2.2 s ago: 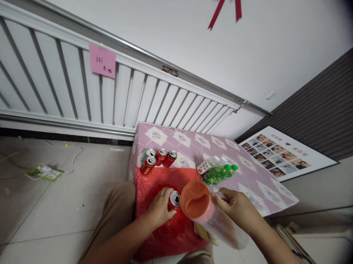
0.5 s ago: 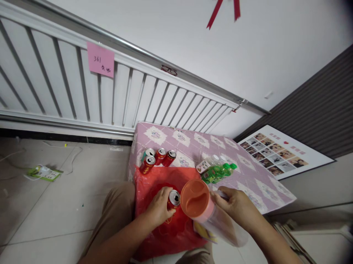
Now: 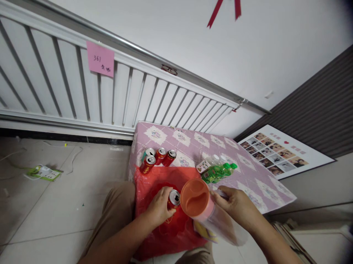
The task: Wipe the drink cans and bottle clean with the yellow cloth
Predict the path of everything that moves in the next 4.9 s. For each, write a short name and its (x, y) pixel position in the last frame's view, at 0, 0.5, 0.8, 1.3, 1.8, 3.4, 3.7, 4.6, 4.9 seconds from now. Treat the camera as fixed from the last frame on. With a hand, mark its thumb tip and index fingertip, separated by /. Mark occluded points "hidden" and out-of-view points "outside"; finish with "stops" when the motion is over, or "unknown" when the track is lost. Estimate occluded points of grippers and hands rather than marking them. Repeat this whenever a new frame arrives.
clear pitcher with orange lid: (211, 214) (211, 214) (210, 214) (210, 213) (211, 214) (207, 213) (210, 209) (197, 167) (192, 168)
right hand: (210, 192)/(223, 203) (209, 192)/(223, 203) (208, 192)/(222, 202) (208, 191)/(222, 203) (209, 192)/(222, 203) (208, 192)/(220, 202) (219, 191)/(230, 202) (215, 170)/(211, 176) (209, 172)/(204, 178)

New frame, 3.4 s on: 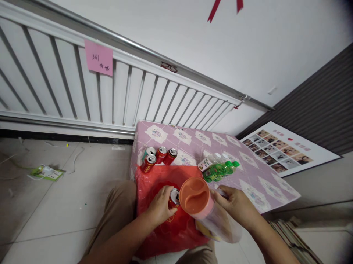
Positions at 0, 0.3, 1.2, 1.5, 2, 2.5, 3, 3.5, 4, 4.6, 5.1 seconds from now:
clear pitcher with orange lid: (209, 212) (212, 208) (199, 166) (193, 167) (196, 169) stops
yellow cloth: (205, 230) (205, 230) (205, 230) (205, 230) (209, 217) (207, 216) (215, 229) (192, 230) (179, 220) (180, 218) (179, 221)
left hand: (175, 208)/(175, 189) (174, 208)/(175, 189) (172, 207)/(174, 189) (172, 207)/(173, 189) (173, 207)/(173, 190) (172, 207)/(171, 190) (172, 208)/(172, 190) (170, 207)/(170, 185) (171, 206)/(172, 190) (168, 204)/(173, 188) (173, 206)/(174, 190)
right hand: (210, 191)/(222, 201) (222, 190)/(232, 201) (217, 169)/(212, 175) (210, 170)/(206, 176) (215, 198)/(215, 190) (205, 215)/(204, 199) (221, 221)/(222, 209) (201, 220)/(201, 204) (184, 211)/(185, 195) (185, 209)/(186, 193) (186, 211)/(187, 195)

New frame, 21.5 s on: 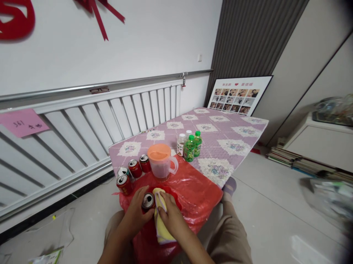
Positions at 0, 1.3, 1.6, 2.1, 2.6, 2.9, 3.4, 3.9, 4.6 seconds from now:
yellow cloth: (163, 216) (163, 216) (162, 215) (163, 216) (165, 219) (163, 212) (164, 211) (165, 211) (168, 204)
right hand: (161, 208)/(159, 192) (162, 206)/(159, 191) (161, 206)/(159, 190) (162, 207)/(160, 191) (163, 209)/(161, 194) (162, 204)/(160, 188) (162, 201)/(159, 187) (162, 200)/(157, 187) (165, 197)/(158, 187)

